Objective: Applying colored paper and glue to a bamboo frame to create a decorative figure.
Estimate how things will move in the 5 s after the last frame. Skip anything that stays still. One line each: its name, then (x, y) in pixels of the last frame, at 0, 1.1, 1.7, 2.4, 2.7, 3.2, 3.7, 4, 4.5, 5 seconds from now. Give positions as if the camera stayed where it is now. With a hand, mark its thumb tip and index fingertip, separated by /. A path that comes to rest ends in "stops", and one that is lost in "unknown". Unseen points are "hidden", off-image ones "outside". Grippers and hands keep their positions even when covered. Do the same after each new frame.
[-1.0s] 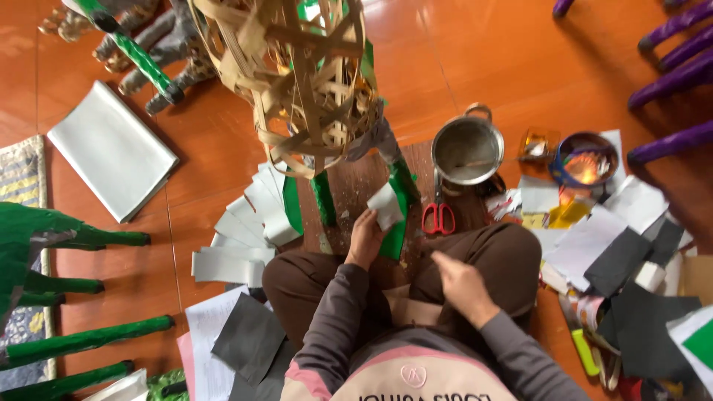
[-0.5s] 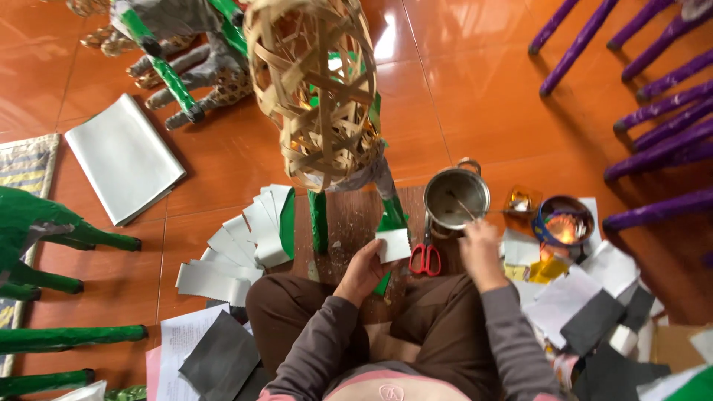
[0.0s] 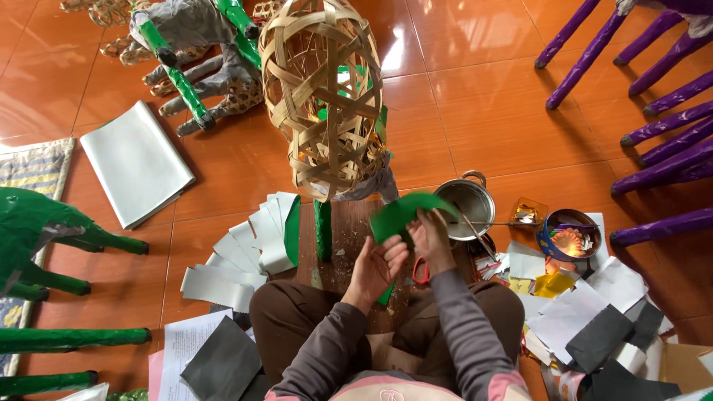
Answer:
woven bamboo animal frame: (329, 111) (332, 126) (347, 128) (362, 118) (338, 122) (334, 126) (341, 126) (357, 130) (347, 137) (334, 154)
green paper strip with white back: (408, 212) (401, 194) (399, 222) (411, 212) (404, 205) (396, 213) hidden hidden hidden hidden
left hand: (374, 237)/(397, 237) (407, 222)/(385, 207) (395, 233)/(389, 231) (400, 219)/(391, 209) (411, 206)/(390, 189) (389, 204)/(394, 206) (357, 235)/(348, 232) (341, 233)/(333, 212) (339, 239)/(327, 218) (353, 297)/(341, 281)
right hand: (421, 208)/(415, 206) (413, 205)/(415, 199) (389, 225)/(387, 191) (411, 213)/(413, 206) (413, 201)/(409, 197) (403, 215)/(401, 197) (383, 204)/(385, 182) (391, 207)/(394, 184) (390, 217)/(390, 211) (372, 317)/(369, 296)

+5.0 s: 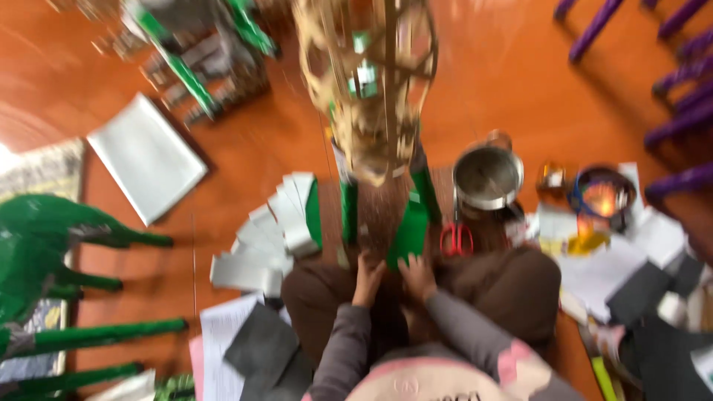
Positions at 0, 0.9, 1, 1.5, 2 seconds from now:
wooden glue brush: (512, 185) (512, 185) (512, 185) (516, 186) (485, 200)
left hand: (384, 261)/(369, 246) (392, 247)/(403, 249) (398, 252)/(401, 246) (408, 253)/(403, 247) (401, 254)/(389, 249)
right hand: (404, 279)/(399, 259) (412, 264)/(407, 251) (416, 258)/(412, 253) (502, 210)/(497, 197) (492, 229)/(496, 214)

